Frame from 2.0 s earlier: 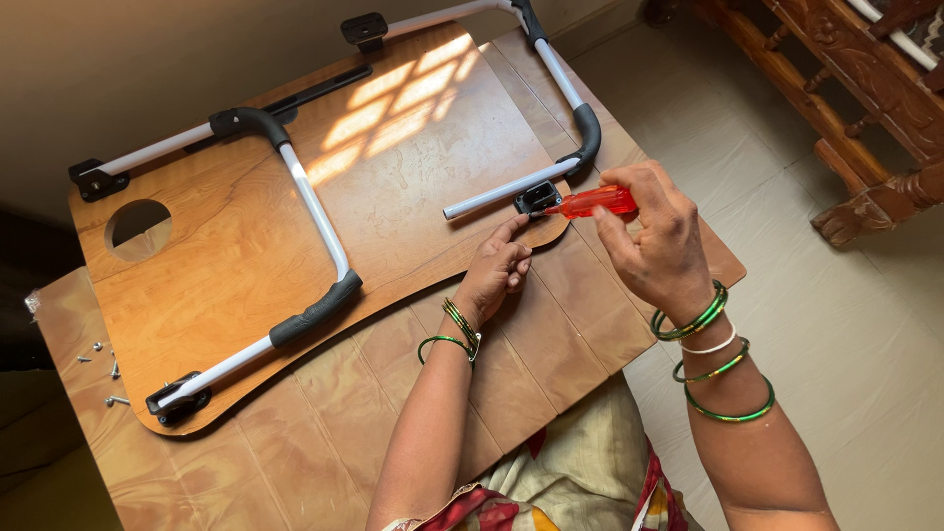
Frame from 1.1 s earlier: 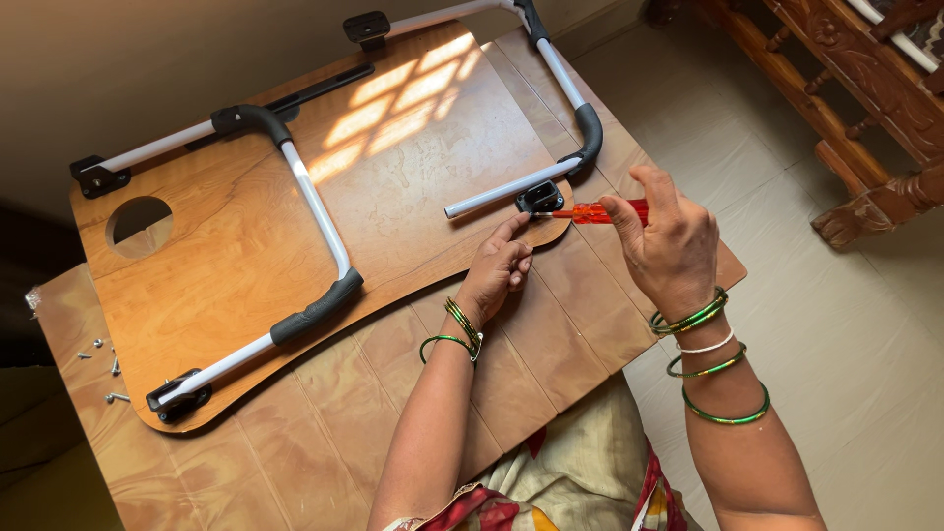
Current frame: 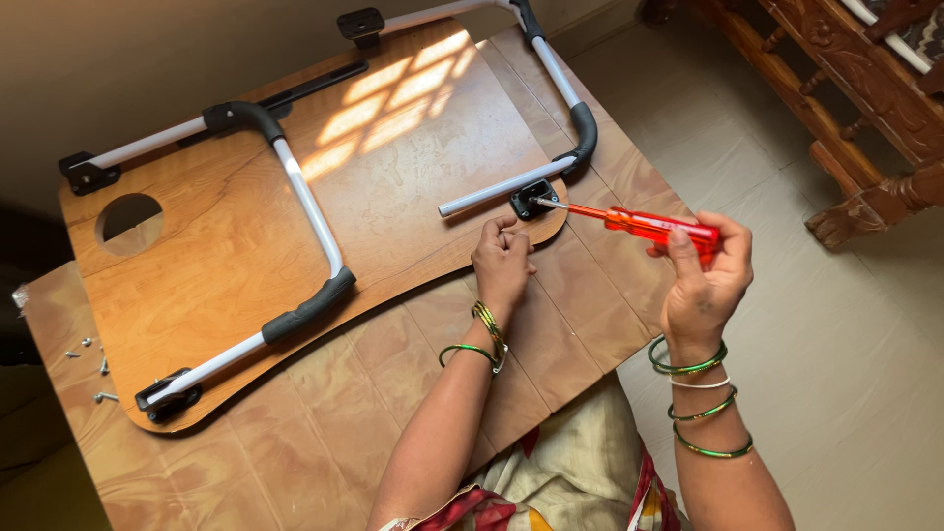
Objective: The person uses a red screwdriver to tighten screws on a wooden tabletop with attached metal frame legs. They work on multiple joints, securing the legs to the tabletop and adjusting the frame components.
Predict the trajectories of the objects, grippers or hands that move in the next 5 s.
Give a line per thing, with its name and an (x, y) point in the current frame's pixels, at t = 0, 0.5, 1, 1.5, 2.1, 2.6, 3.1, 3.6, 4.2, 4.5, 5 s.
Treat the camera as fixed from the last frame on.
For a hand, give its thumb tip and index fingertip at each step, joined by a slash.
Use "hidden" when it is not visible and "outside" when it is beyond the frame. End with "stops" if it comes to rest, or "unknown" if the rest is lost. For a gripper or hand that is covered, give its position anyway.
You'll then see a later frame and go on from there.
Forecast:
red screwdriver: (631, 223) (620, 232) (609, 237) (603, 241) (464, 322) (360, 358) (355, 363) (374, 339) (639, 249) (672, 217) (629, 179)
small silver screw: hidden (514, 213) (515, 208) (509, 212) hidden hidden (151, 400) (122, 418) (122, 418) (122, 418) hidden
left hand: (522, 229)/(517, 220) (528, 213)/(513, 213) (525, 209)/(515, 215) (517, 214)/(508, 218) (315, 354)/(313, 357) (150, 405)/(154, 406) (142, 405)/(143, 402) (156, 409)/(151, 399) (537, 259)/(516, 201) (560, 236)/(538, 179) (560, 228)/(529, 179)
right hand: (679, 226)/(701, 214) (672, 251)/(676, 247) (657, 254)/(658, 252) (653, 258)/(655, 255) (517, 310)/(513, 311) (410, 352)/(412, 348) (406, 358)/(407, 354) (426, 341)/(419, 333) (713, 252)/(721, 240) (731, 208)/(761, 184) (659, 169)/(685, 140)

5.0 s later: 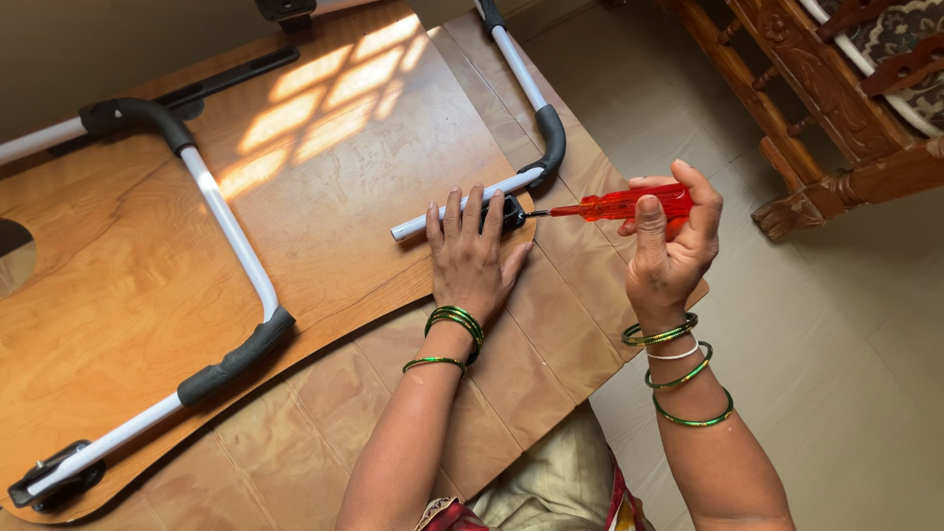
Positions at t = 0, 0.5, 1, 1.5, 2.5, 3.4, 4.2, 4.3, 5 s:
red screwdriver: (612, 205) (608, 195) (583, 180) (574, 204) (582, 209) (560, 212) (585, 206) stops
left hand: (528, 245)/(497, 191) (525, 245)/(492, 192) (520, 240)/(493, 201) (518, 241)/(505, 212) (505, 249)/(508, 211) (523, 247)/(517, 212) (520, 243)/(508, 212) (520, 244)/(509, 213) (510, 243)/(504, 211)
right hand: (647, 198)/(674, 166) (644, 177)/(671, 148) (639, 125)/(616, 134) (607, 134)/(583, 174) (593, 151)/(581, 188) (553, 167)/(571, 171) (580, 158)/(620, 166) (582, 159)/(615, 168) (570, 158)/(609, 172)

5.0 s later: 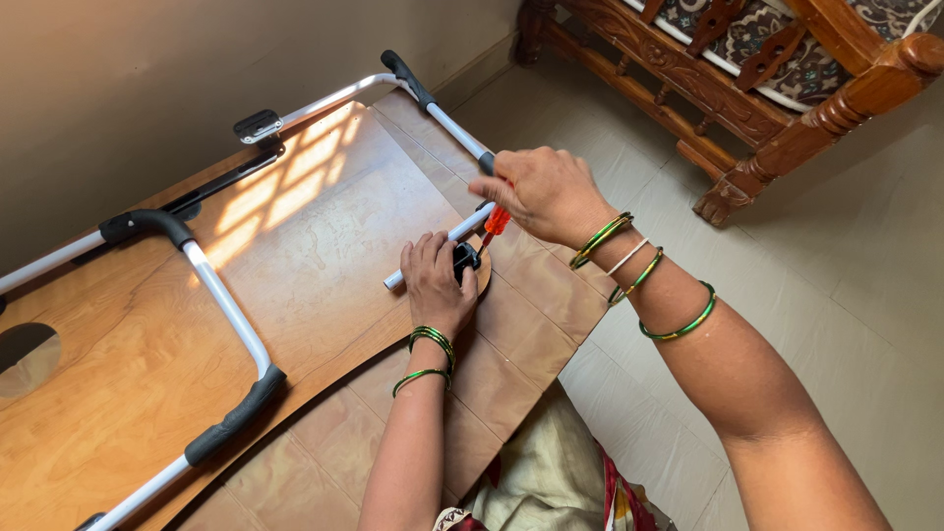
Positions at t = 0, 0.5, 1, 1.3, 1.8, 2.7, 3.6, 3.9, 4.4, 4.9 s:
right hand: (475, 186)/(513, 189) (484, 213)/(481, 197) (469, 202)/(488, 189) (484, 217)/(474, 191) (464, 203)/(484, 189) (470, 197)/(498, 176) (493, 200)/(501, 178) (496, 213)/(494, 177) (504, 211)/(499, 173) (502, 207)/(504, 170)

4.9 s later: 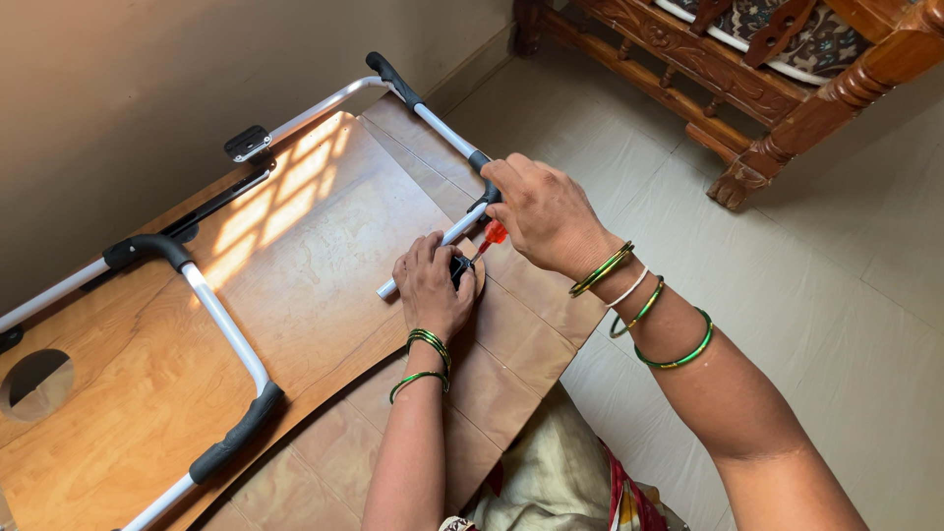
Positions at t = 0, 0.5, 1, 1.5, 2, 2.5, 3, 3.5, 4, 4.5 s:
right hand: (490, 213)/(489, 174) (489, 206)/(488, 167) (488, 201)/(519, 183) (467, 238)/(469, 186) (500, 225)/(478, 201) (482, 218)/(495, 186) (470, 236)/(484, 195) (480, 223)/(494, 176) (506, 228)/(487, 192) (504, 232)/(507, 197)

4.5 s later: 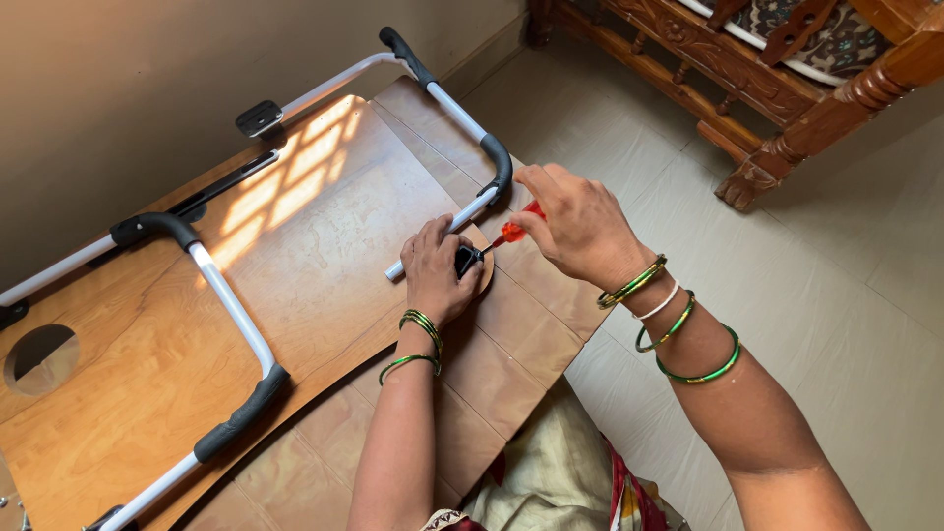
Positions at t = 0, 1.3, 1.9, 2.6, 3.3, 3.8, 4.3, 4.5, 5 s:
red screwdriver: (516, 227) (510, 228) (508, 227) (510, 224) (514, 222) (530, 224) (531, 231) (524, 247) (422, 378)
small silver screw: hidden hidden hidden hidden (477, 249) (477, 249) (469, 249) (442, 264) (257, 470)
left hand: (477, 266)/(466, 247) (476, 265)/(466, 247) (476, 265)/(466, 247) (475, 266)/(466, 249) (471, 266)/(467, 234) (480, 263)/(470, 241) (466, 258)/(464, 251) (443, 268)/(439, 260) (266, 467)/(257, 464)
right hand: (515, 219)/(520, 182) (505, 221)/(502, 181) (517, 222)/(499, 183) (509, 223)/(509, 177) (532, 212)/(516, 181) (541, 218)/(543, 192) (547, 227)/(550, 205) (549, 240)/(555, 227) (444, 356)/(444, 355)

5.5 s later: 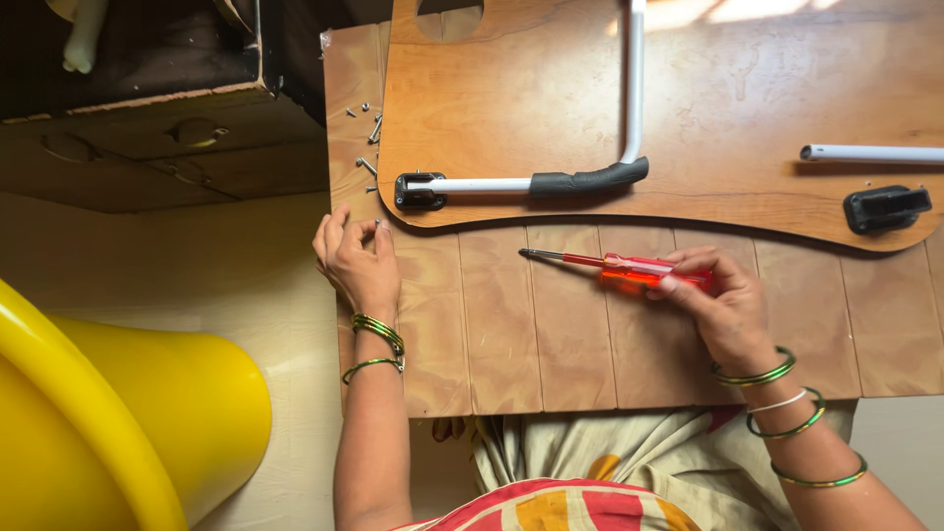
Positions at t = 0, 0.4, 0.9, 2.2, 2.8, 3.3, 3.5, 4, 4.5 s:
red screwdriver: (619, 268) (599, 275) (588, 273) (551, 283) stops
black plastic leg bracket: (885, 208) (885, 208) (885, 208) (785, 206) (743, 164) (700, 149) (710, 161) (733, 172) (741, 176)
white U-shaped metal leg frame with black corners: (892, 153) (892, 153) (892, 153) (892, 153) (892, 153) (892, 153) outside outside outside
small silver screw: (378, 224) (368, 211) (356, 210) stops
left hand: (385, 226)/(378, 231) (372, 222)/(361, 222) (370, 224)/(356, 214) (761, 213)/(766, 168) (718, 162)/(724, 150) (688, 142)/(693, 140) (700, 145)/(689, 143) (706, 142)/(728, 158) (724, 146)/(740, 168)
right hand: (668, 281)/(672, 273) (628, 292)/(644, 277) (637, 297)/(653, 277) (792, 220)/(819, 193) (771, 192)/(820, 158) (801, 192)/(831, 156) (799, 177)/(814, 156) (828, 180)/(858, 168) (812, 179)/(831, 166)

